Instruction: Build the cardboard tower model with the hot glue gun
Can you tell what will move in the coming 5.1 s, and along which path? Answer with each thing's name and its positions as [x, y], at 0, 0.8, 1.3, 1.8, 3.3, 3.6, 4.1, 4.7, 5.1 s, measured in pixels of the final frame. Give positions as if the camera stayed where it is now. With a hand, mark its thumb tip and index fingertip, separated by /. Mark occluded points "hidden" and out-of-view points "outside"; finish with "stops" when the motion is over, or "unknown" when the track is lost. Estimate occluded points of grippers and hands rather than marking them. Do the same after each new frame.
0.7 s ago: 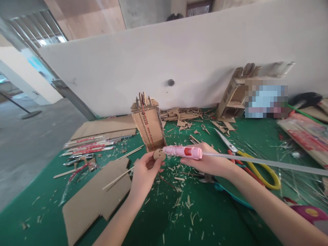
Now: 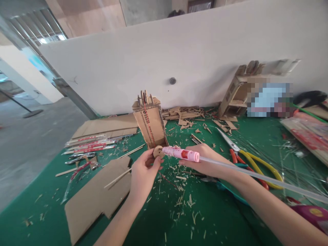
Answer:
pink hot glue gun: [183, 154] [183, 155] [183, 156] [198, 128] [188, 135] stops
cardboard disc with holes: [158, 152] [158, 152] [157, 152] [158, 154] [147, 150] [154, 151] [170, 160] stops
teal-handled cutting pliers: [219, 184] [219, 184] [219, 184] [219, 184] [184, 208] [164, 203] [169, 199] stops
short wooden peg: [180, 178] [180, 178] [180, 178] [180, 178] [180, 178] [181, 172] [183, 164] [174, 159] [175, 161]
left hand: [162, 157]/[160, 149] [161, 156]/[159, 149] [160, 156]/[158, 149] [160, 157]/[158, 152] [149, 153]/[146, 147] [157, 154]/[154, 149] [170, 163]/[169, 158] [171, 165]/[171, 160] [172, 167]/[172, 160]
right hand: [181, 162]/[192, 164] [180, 162]/[192, 164] [180, 164]/[188, 164] [190, 136]/[191, 137] [191, 219]/[186, 197] [169, 192]/[170, 187] [187, 167]/[186, 169] [181, 162]/[176, 162] [181, 163]/[177, 164]

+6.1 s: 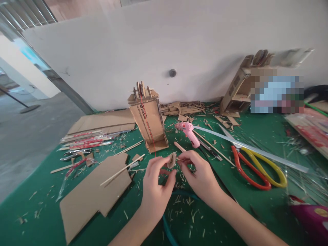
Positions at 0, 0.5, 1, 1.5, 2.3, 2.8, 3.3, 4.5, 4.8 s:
pink hot glue gun: [188, 131] [188, 131] [188, 131] [188, 131] [204, 141] [200, 165] [201, 166] [202, 167] [203, 168]
cardboard disc with holes: [172, 161] [173, 162] [174, 165] [176, 168] [161, 157] [161, 156] [162, 157] stops
short wooden peg: [177, 159] [176, 159] [175, 158] [174, 158] [164, 152] [159, 149] [160, 150] [162, 149] [163, 150]
left hand: [171, 170]/[171, 159] [171, 173]/[173, 165] [173, 165]/[172, 159] [175, 172]/[171, 169] [162, 161]/[159, 156] [162, 161]/[161, 155] stops
right hand: [182, 162]/[179, 161] [181, 162]/[178, 162] [181, 162]/[176, 162] [196, 146]/[202, 143] [197, 150]/[199, 145] [192, 171]/[193, 176] [194, 172]/[197, 178] [194, 171]/[197, 179] [193, 173]/[193, 177]

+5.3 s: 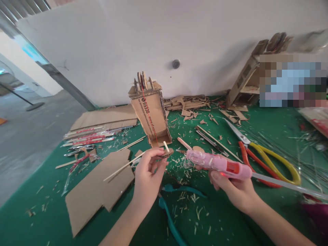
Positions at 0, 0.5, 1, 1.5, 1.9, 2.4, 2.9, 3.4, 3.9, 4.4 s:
pink hot glue gun: [219, 165] [213, 166] [211, 167] [213, 167] [214, 166] [216, 166] [215, 164] [214, 166] [212, 168] hidden
cardboard disc with holes: [167, 153] [169, 154] [170, 153] [170, 153] [171, 155] [171, 159] [172, 160] [175, 167] [177, 169] [174, 165]
short wooden peg: [166, 147] [173, 150] [176, 152] [174, 151] [174, 153] [172, 155] [178, 163] [182, 176] [182, 178] [181, 173]
left hand: [165, 159]/[165, 153] [167, 162]/[170, 157] [167, 163]/[172, 159] [167, 163]/[171, 159] [167, 165]/[170, 159] [166, 164]/[170, 157] [166, 171]/[173, 164] [167, 176]/[176, 174] [169, 176]/[181, 171] [167, 173]/[177, 167]
right hand: [209, 171]/[208, 176] [205, 172]/[213, 181] [204, 173]/[212, 180] [205, 174]/[215, 181] [207, 174]/[215, 181] [210, 174]/[210, 181] [211, 173]/[211, 179] [210, 174]/[212, 177] [211, 180]/[210, 180] unknown

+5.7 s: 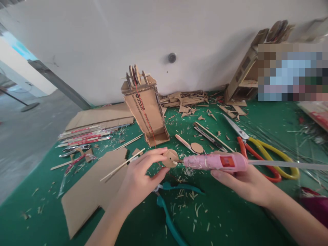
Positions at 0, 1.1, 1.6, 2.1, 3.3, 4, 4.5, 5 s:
pink hot glue gun: [216, 163] [212, 164] [212, 164] hidden [202, 130] stops
cardboard disc with holes: [171, 159] [173, 161] [172, 161] [169, 156] [166, 156] [185, 170] [184, 170] [179, 161]
short wooden peg: [175, 163] [177, 171] [177, 170] [174, 160] [170, 156] [182, 161] [179, 158] [177, 156]
left hand: [165, 167]/[168, 160] [164, 169]/[175, 161] [164, 169]/[175, 160] [163, 165]/[169, 154] [165, 163]/[168, 149] [180, 173]/[180, 169] [178, 167]/[179, 173] [173, 167]/[175, 165]
right hand: [212, 172]/[219, 179] [210, 173]/[214, 180] [209, 174]/[209, 179] unknown

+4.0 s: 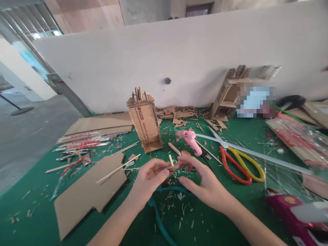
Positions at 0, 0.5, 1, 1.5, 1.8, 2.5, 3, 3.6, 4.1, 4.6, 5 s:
cardboard disc with holes: [173, 168] [172, 168] [170, 162] [156, 155] [152, 151] [157, 151] [119, 145] [117, 157] stops
short wooden peg: [171, 160] [169, 158] [167, 157] [156, 153] [152, 147] [155, 147] [118, 142] [117, 152] stops
long wooden stick: [118, 169] [118, 169] [118, 169] [118, 169] [118, 169] [118, 169] [118, 169] [118, 169] [122, 165] [123, 157] [151, 181]
left hand: [169, 170]/[169, 168] [168, 165]/[168, 171] [164, 167]/[166, 166] [154, 161]/[156, 161] [151, 157]/[151, 156] [151, 161]/[153, 159] [117, 151]/[116, 151] [116, 161]/[115, 161] [128, 161]/[126, 161] [126, 158]/[126, 159] [160, 166]/[159, 166]
right hand: [182, 178]/[178, 160] [180, 172]/[178, 172] [185, 168]/[181, 166] [184, 174]/[178, 170] [179, 178]/[173, 169] [171, 181]/[168, 170] [190, 183]/[186, 179] [191, 183]/[184, 177] [194, 181]/[184, 175] [193, 182]/[184, 171] [182, 178]/[176, 159]

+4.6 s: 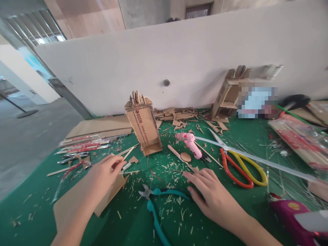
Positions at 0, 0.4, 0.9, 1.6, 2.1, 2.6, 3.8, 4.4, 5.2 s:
long wooden stick: [122, 161] [148, 187] [169, 173] [177, 153] [174, 157] [170, 161] [168, 158] [174, 162] [104, 147]
cardboard tower with red print: [144, 126] [144, 126] [144, 126] [144, 126] [150, 127] [151, 128] [149, 130] stops
left hand: [125, 162]/[124, 162] [158, 171]/[157, 170] [155, 175]/[159, 177] [140, 144]/[126, 131] [143, 141]/[145, 126] [142, 141]/[147, 132] [141, 143]/[146, 139] [141, 143]/[146, 141] [86, 157]/[90, 152]
right hand: [192, 187]/[183, 175] [180, 182]/[174, 163] [187, 169]/[184, 171] [192, 171]/[185, 163] [192, 172]/[181, 164] [190, 176]/[179, 168] [179, 160]/[174, 165] [191, 163]/[189, 174] [182, 183]/[176, 173]

